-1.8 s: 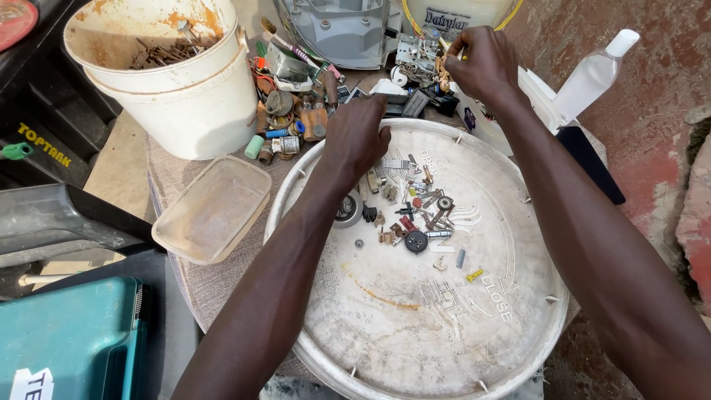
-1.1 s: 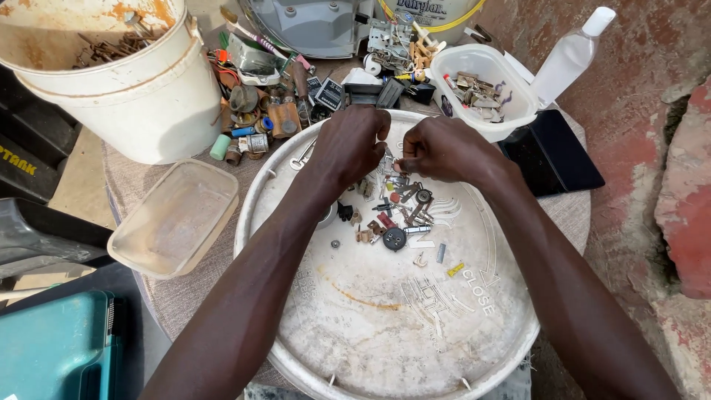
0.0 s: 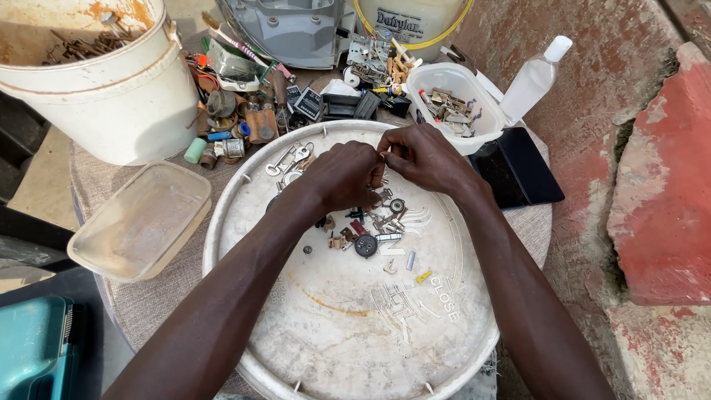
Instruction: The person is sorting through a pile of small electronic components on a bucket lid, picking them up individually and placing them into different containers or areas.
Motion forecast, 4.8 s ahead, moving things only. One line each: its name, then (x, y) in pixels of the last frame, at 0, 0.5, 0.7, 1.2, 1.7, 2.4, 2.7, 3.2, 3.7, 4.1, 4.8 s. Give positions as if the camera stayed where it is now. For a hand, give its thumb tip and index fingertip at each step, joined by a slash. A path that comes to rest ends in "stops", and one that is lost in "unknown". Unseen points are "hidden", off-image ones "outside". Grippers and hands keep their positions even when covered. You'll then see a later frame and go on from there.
left hand: (372, 197)/(372, 189) (377, 196)/(375, 197) (384, 169)/(386, 170) (378, 131)/(377, 123) (376, 167)/(372, 168) (342, 174)/(348, 174) (344, 174)/(347, 173) (344, 159)/(347, 163) (360, 164)/(364, 157) (358, 170)/(359, 168) (363, 169)/(370, 162)
right hand: (387, 158)/(384, 162) (386, 156)/(381, 162) (393, 147)/(387, 154) (383, 117)/(377, 120) (417, 102)/(412, 107) (380, 198)/(368, 187) (384, 201)/(380, 196) (441, 131)/(437, 139) (385, 146)/(385, 154) (392, 172)/(382, 168) (382, 162)/(376, 162)

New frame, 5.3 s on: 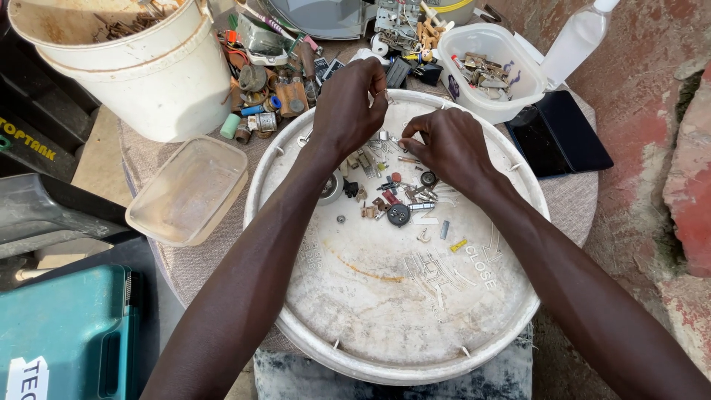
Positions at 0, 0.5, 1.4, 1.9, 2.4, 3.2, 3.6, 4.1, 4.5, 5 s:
left hand: (374, 95)/(378, 95) (368, 90)/(375, 90) (383, 127)/(391, 132) (372, 138)/(377, 139) (379, 139)/(376, 134) (383, 138)/(385, 134) (382, 141)/(385, 137) (413, 100)/(412, 87) (411, 116)/(419, 93) (395, 190)/(408, 179)
right hand: (401, 143)/(403, 141) (425, 108)/(433, 117) (461, 72)/(462, 89) (406, 160)/(401, 157) (417, 174)/(414, 172) (423, 187)/(402, 173) (423, 187)/(419, 187) (444, 81)/(447, 108) (445, 83)/(452, 91) (467, 70)/(454, 98)

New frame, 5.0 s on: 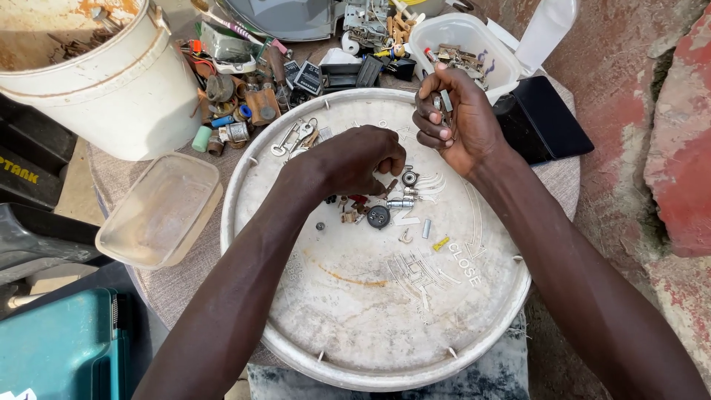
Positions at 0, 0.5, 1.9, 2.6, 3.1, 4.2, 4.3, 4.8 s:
silver cylindrical connector: (400, 203) (400, 203) (400, 203) (400, 203) (400, 203) (400, 203) (400, 203) (414, 189)
left hand: (376, 193)/(388, 181) (387, 183)/(393, 178) (402, 186)/(406, 169) (391, 107)/(402, 106) (384, 124)/(386, 103) (382, 138)/(390, 122) (380, 134)/(389, 119) (380, 150)/(385, 147)
right hand: (435, 66)/(425, 96) (412, 95)/(407, 118) (448, 67)/(440, 96) (397, 110)/(404, 131) (462, 48)/(452, 53) (439, 186)/(431, 161) (428, 180)/(417, 168) (410, 186)/(408, 181)

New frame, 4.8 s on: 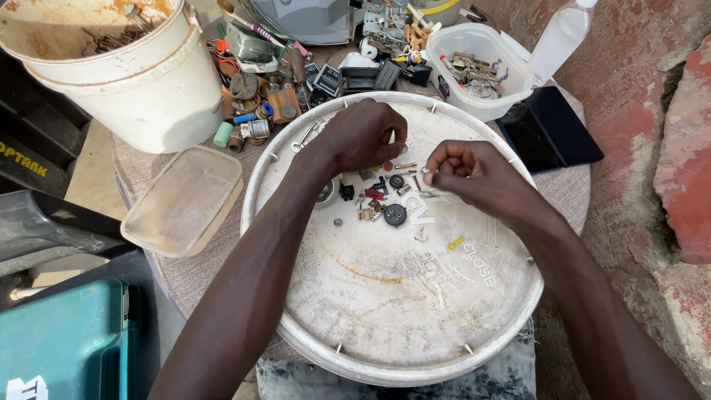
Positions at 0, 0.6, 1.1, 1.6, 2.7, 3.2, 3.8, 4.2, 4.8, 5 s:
silver cylindrical connector: (431, 185) (450, 167) (435, 143) (445, 149) (437, 140) hidden hidden hidden hidden hidden
thin dark screw: (417, 182) (417, 182) (417, 182) (417, 182) (417, 182) (417, 182) (413, 167) hidden hidden hidden
left hand: (397, 148)/(402, 145) (408, 173)/(416, 166) (364, 103)/(378, 101) (376, 88)/(393, 103) (434, 131)/(433, 116) (398, 153)/(398, 144) (398, 173)/(403, 169) (404, 169)/(406, 167) (395, 111)/(399, 114) (382, 95)/(385, 102)
right hand: (427, 183)/(425, 177) (431, 175)/(431, 176) (398, 154)/(403, 164) (445, 106)/(421, 140) (437, 107)/(413, 116) (493, 51)/(479, 43) (424, 178)/(426, 180) (438, 148)/(430, 134) (431, 140)/(423, 139) (423, 149)/(412, 150)

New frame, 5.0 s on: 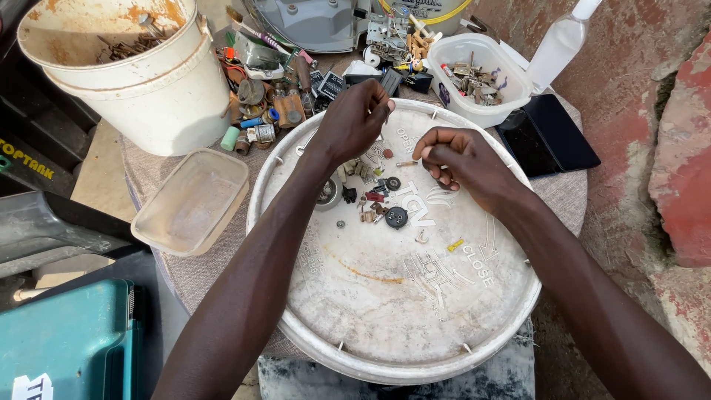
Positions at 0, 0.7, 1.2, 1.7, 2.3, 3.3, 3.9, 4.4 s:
small black wheel with metal hub: (392, 183) (426, 143) (440, 124) (436, 132) (456, 114) hidden hidden hidden
left hand: (386, 105)/(388, 112) (396, 110)/(411, 117) (431, 138)/(432, 142) (431, 129)/(434, 132) (417, 137)/(422, 147) (413, 115)/(405, 76) (372, 108)/(387, 104) (352, 101)/(367, 96)
right hand: (425, 157)/(414, 158) (430, 143)/(426, 148) (442, 123)/(436, 126) (432, 138)/(432, 135) (452, 119)/(453, 114) (411, 116)/(410, 108) (479, 96)/(470, 83) (389, 158)/(388, 156)

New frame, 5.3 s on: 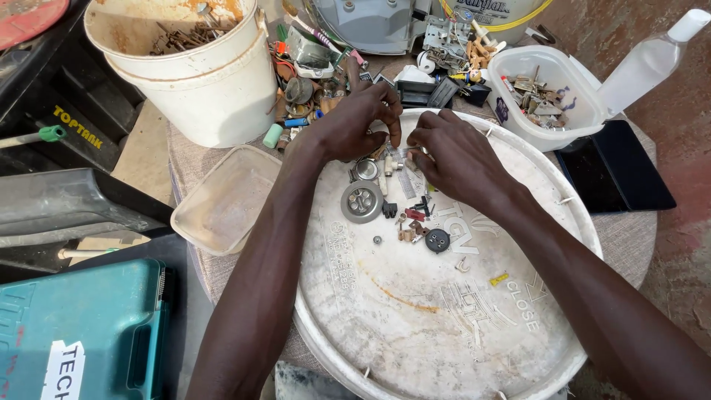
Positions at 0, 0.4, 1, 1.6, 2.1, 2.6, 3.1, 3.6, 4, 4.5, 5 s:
flat grey metal strip: (407, 183) (407, 183) (394, 147) (423, 133) (411, 95) (379, 109) (378, 81) (368, 88) (360, 93) (362, 119) (367, 129)
silver metal clasp: (355, 146) (355, 146) (355, 146) (355, 146) (355, 146) (355, 146) (355, 146) (400, 125) (418, 114) (411, 104) (401, 92)
left hand: (386, 138)/(395, 144) (390, 141)/(396, 137) (384, 124)/(395, 128) (405, 88)/(415, 97) (407, 90)/(402, 54) (408, 97)/(411, 104) (364, 58)/(376, 65) (371, 61)/(369, 63) (355, 49)/(357, 68) (396, 75)/(408, 82) (404, 101)/(403, 103)
right hand: (414, 155)/(410, 147) (402, 170)/(412, 157) (406, 164)/(410, 153) (418, 119)/(418, 119) (399, 89)/(391, 89) (391, 119)/(387, 109) (397, 118)/(387, 117) (404, 116)/(402, 117) (419, 89)/(424, 90) (411, 82)/(416, 84) (405, 87)/(402, 88)

